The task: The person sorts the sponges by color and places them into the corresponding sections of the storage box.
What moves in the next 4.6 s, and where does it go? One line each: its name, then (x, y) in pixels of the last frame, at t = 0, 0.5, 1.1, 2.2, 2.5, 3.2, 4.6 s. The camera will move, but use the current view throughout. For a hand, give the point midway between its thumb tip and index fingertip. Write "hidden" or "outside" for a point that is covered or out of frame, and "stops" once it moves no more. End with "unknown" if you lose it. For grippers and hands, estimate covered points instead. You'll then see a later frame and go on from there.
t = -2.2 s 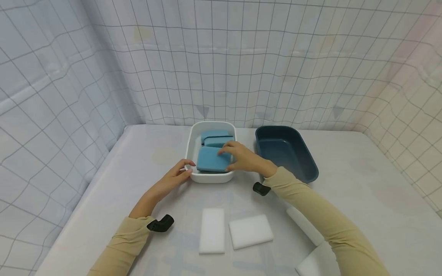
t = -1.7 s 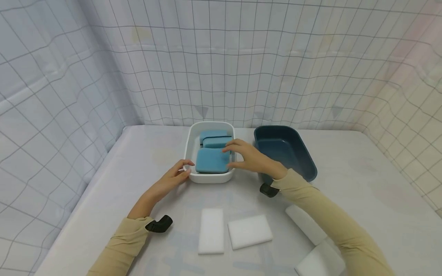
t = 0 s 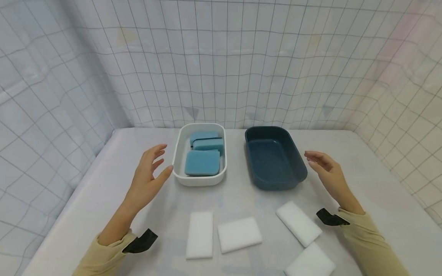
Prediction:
white sponge: (200, 235) (200, 235) (200, 235) (202, 237) (202, 236) (205, 227) (234, 195)
left hand: (163, 157) (196, 191) (195, 233) (195, 238) (194, 236) (198, 226) (228, 197)
right hand: (301, 158) (295, 163) (289, 168) stops

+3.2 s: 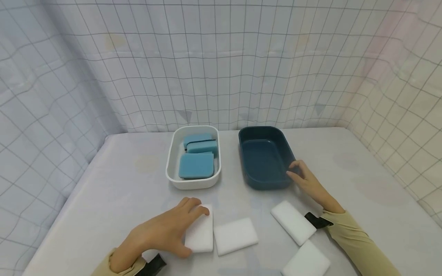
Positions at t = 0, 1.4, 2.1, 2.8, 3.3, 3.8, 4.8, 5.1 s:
white sponge: (200, 230) (230, 197) (246, 177) (255, 163) (264, 159) (265, 163) (263, 164) (259, 163)
left hand: (193, 230) (223, 199) (238, 179) (247, 164) (255, 160) (257, 163) (258, 162) (260, 159)

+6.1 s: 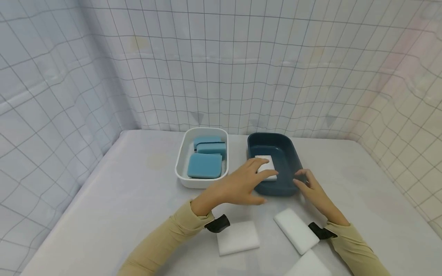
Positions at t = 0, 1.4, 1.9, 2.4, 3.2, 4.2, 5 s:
white sponge: (238, 238) (238, 238) (243, 240) (244, 240) (245, 235) (266, 194) (272, 174)
left hand: (264, 187) (244, 235) (239, 240) (239, 239) (241, 234) (260, 191) (267, 172)

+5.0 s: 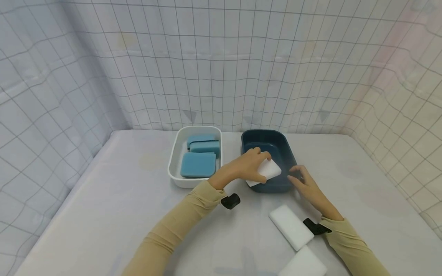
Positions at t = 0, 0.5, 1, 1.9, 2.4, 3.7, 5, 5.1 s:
white sponge: (266, 172) (268, 169) (272, 164) (270, 165) (270, 164) (263, 166) stops
left hand: (261, 170) (263, 167) (266, 163) (262, 165) (262, 163) (277, 177) (281, 209) (280, 213)

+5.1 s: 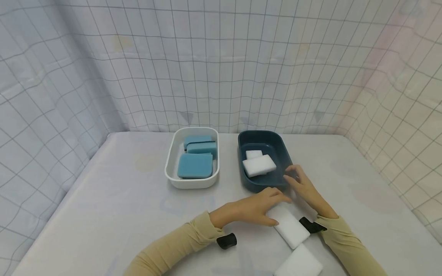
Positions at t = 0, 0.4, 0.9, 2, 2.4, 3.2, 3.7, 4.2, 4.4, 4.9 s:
white sponge: (289, 226) (288, 227) (289, 228) (284, 223) (285, 221) (279, 197) (274, 181) (272, 171) (271, 168) (266, 160)
left hand: (277, 212) (273, 220) (270, 222) (266, 217) (267, 214) (261, 194) (258, 181) (257, 172) (256, 169) (253, 161)

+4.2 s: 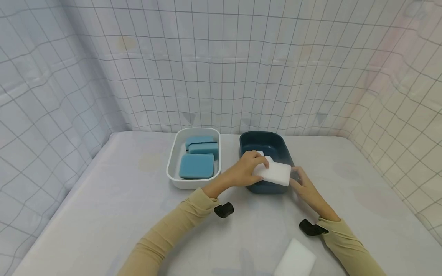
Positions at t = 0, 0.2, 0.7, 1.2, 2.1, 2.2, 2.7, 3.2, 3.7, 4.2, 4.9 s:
white sponge: (274, 172) (273, 170) (268, 161) (269, 156) stops
left hand: (258, 173) (258, 170) (255, 162) (255, 156) (253, 155) (252, 155) (252, 156) (255, 156) (262, 162) (266, 172) (273, 196)

